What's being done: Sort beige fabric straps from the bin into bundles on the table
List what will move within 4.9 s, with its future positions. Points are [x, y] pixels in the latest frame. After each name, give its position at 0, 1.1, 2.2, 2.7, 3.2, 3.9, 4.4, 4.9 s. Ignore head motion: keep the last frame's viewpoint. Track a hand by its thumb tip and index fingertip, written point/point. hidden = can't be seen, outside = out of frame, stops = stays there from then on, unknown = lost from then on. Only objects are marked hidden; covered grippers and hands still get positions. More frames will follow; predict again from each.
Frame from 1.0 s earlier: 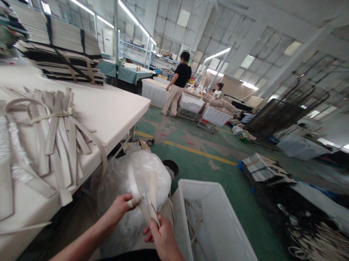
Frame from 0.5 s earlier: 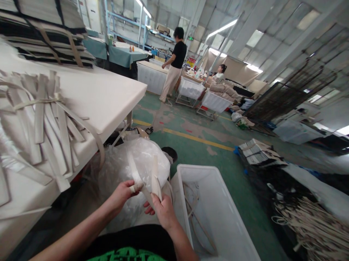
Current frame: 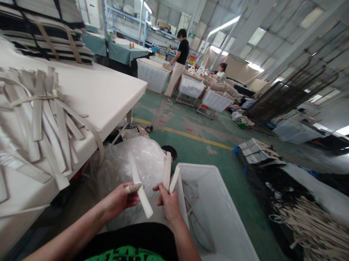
bunch of beige fabric straps: [168, 178] hidden [194, 180] [253, 190] [230, 197] [203, 182] [143, 186] [149, 182]
beige strap in a clear sleeve: [140, 188] [137, 197] [159, 200] [213, 187] hidden hidden hidden hidden
clear plastic sleeve: hidden hidden hidden hidden hidden [118, 191] [127, 190] [129, 186]
left hand: [142, 186]/[139, 191] [140, 169]/[144, 170] [151, 211]/[149, 216] [119, 191]/[118, 182] unknown

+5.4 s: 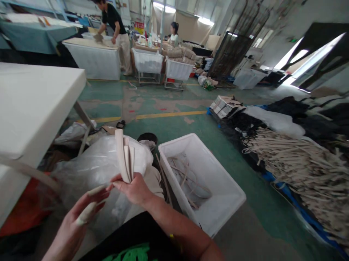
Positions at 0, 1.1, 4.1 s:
bunch of beige fabric straps: [126, 162] [124, 166] [125, 188]
clear plastic sleeve: [109, 190] [72, 195] [99, 180]
left hand: [101, 203]/[107, 191] [83, 186]/[79, 191] [111, 185]/[116, 191]
right hand: [110, 184]/[109, 184] [117, 184]/[117, 193] [117, 194]/[122, 200]

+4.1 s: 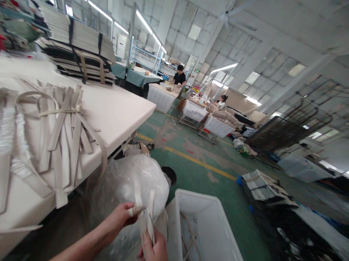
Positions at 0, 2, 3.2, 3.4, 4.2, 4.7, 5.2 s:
bunch of beige fabric straps: [149, 221] [163, 248] [166, 201] [167, 206] [226, 225] [243, 246] [220, 252]
clear plastic sleeve: [138, 197] [124, 204] [143, 221] [144, 222] [138, 227] hidden hidden
left hand: [146, 209]/[143, 218] [128, 186]/[131, 185] [144, 231]/[139, 246] [145, 235]/[137, 254] [135, 233]/[137, 227] [130, 203]/[128, 209] [116, 220]/[116, 219]
right hand: [145, 224]/[138, 232] outside [151, 211]/[148, 207] [152, 211]/[148, 214] [205, 219]/[201, 220] [232, 252]/[228, 248] [209, 249]/[204, 254]

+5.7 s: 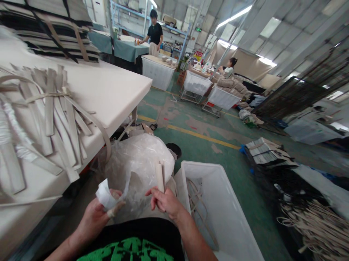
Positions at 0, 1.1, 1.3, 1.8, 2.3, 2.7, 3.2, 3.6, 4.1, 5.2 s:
bunch of beige fabric straps: [161, 180] [143, 175] [156, 168] [152, 167] [162, 169] [151, 197] [147, 195] [148, 195] [158, 190] [161, 186]
clear plastic sleeve: [107, 196] [134, 192] [137, 202] [139, 192] [135, 178] [135, 174] [134, 172] [135, 175] [138, 166] [149, 164]
left hand: [123, 204]/[121, 200] [142, 197]/[140, 199] [144, 203]/[141, 209] [146, 195]/[142, 203] [142, 180]/[137, 187] [140, 172]/[138, 178] [138, 173]/[135, 181] [138, 175]/[134, 184] [145, 176]/[138, 186] [153, 169]/[147, 179]
right hand: [151, 188]/[145, 197] [137, 188]/[139, 193] [144, 180]/[145, 186] [144, 178]/[144, 182] [157, 177]/[151, 181] [153, 208]/[144, 220] [145, 205]/[143, 224] [147, 202]/[140, 210] [157, 194]/[152, 208] [159, 187]/[153, 197]

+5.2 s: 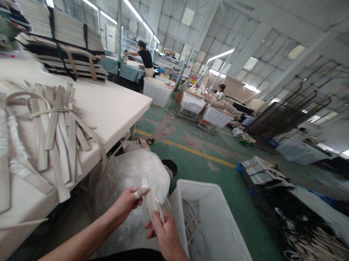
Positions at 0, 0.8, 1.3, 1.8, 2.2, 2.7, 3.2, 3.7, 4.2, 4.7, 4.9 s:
bunch of beige fabric straps: [155, 207] [154, 214] [152, 220] [149, 222] [149, 220] [149, 235] [165, 216] [149, 184] [147, 207] [167, 222] [158, 205]
clear plastic sleeve: [145, 183] [144, 185] [144, 180] [133, 181] [132, 180] [132, 189] [133, 194] [141, 214] [133, 195] [121, 169] [124, 172]
left hand: [149, 188]/[141, 199] [149, 192]/[142, 205] [151, 192]/[139, 205] [140, 196]/[134, 207] [141, 196]/[134, 208] [137, 202]/[130, 214] [137, 201]/[134, 214] [146, 230]/[141, 242] [135, 188]/[132, 197] [130, 167]/[125, 172] [133, 172]/[128, 180]
right hand: [154, 209]/[146, 221] [152, 214]/[143, 223] [151, 225]/[142, 228] [148, 226]/[141, 242] [149, 224]/[143, 240] [145, 244]/[145, 258] [159, 214]/[150, 223] [143, 186]/[139, 194] [143, 214]/[139, 219] [163, 226]/[155, 233] [155, 209]/[146, 215]

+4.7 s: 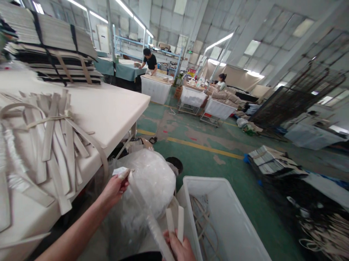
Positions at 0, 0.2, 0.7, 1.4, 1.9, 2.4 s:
bunch of beige fabric straps: [175, 224] [164, 207] [147, 222] [161, 211] [150, 213] [153, 207]
clear plastic sleeve: [123, 173] [126, 177] [121, 179] [137, 196] [123, 176] [127, 194]
left hand: [131, 171]/[128, 176] [135, 176]/[131, 184] [131, 180]/[127, 188] [124, 184]/[131, 189] [133, 189]/[129, 199] [139, 205]/[129, 219]
right hand: [172, 228]/[164, 235] [161, 212]/[153, 218] [143, 223]/[141, 231] [151, 214]/[149, 229] [142, 214]/[138, 220] [142, 209]/[140, 221]

